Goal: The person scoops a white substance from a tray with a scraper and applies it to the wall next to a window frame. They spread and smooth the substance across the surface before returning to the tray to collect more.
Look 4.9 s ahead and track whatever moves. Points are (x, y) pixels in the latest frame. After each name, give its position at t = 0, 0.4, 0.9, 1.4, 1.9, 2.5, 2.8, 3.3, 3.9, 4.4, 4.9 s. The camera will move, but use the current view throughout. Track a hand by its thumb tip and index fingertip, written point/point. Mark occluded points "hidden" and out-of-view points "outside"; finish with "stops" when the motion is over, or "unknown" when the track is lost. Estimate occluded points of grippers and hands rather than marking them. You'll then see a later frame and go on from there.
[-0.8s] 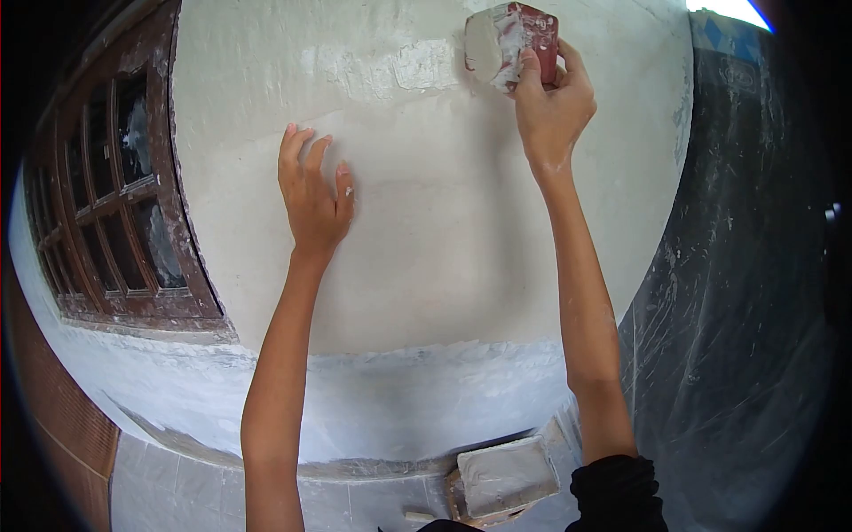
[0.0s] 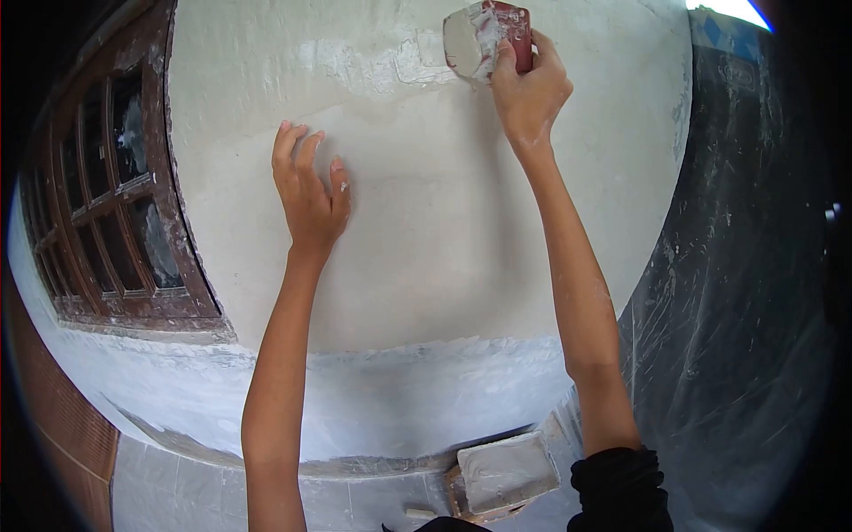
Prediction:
red plaster-covered scraper: (487, 41) (543, 48) (503, 47) (551, 40) (479, 37) (541, 50) (555, 62) (507, 26) (458, 55) (433, 61) (450, 70)
right hand: (502, 41)/(520, 30) (546, 55)/(560, 45) (527, 49)/(539, 42) (562, 48)/(573, 42) (496, 42)/(514, 29) (554, 58)/(563, 51) (554, 65)/(565, 58) (532, 29)/(546, 23) (475, 61)/(489, 52) (455, 70)/(470, 58) (478, 77)/(489, 66)

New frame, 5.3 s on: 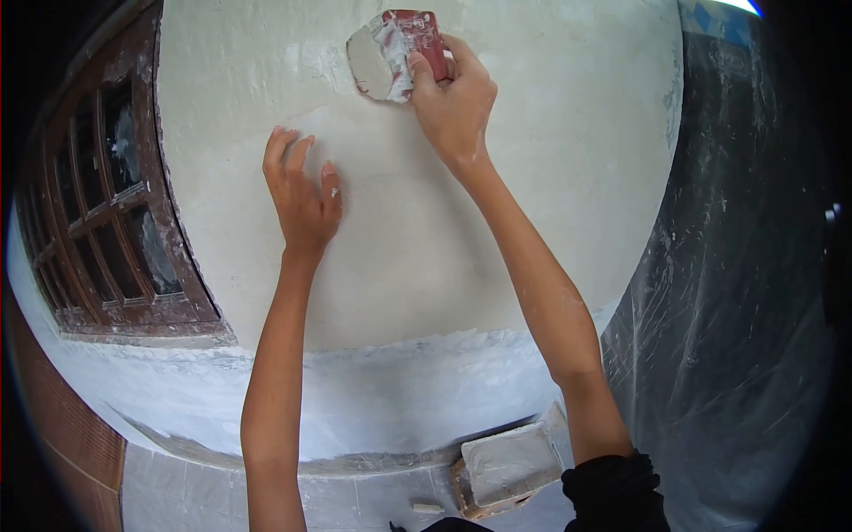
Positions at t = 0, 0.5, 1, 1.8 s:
red plaster-covered scraper: (395, 55) (423, 61) (419, 43) (571, 89)
left hand: (328, 166)/(313, 138) (332, 167)/(315, 138) (333, 168)/(317, 139) (338, 180)/(318, 146)
right hand: (428, 60)/(444, 45) (457, 63)/(471, 51) (446, 45)/(465, 34) (582, 97)/(591, 96)

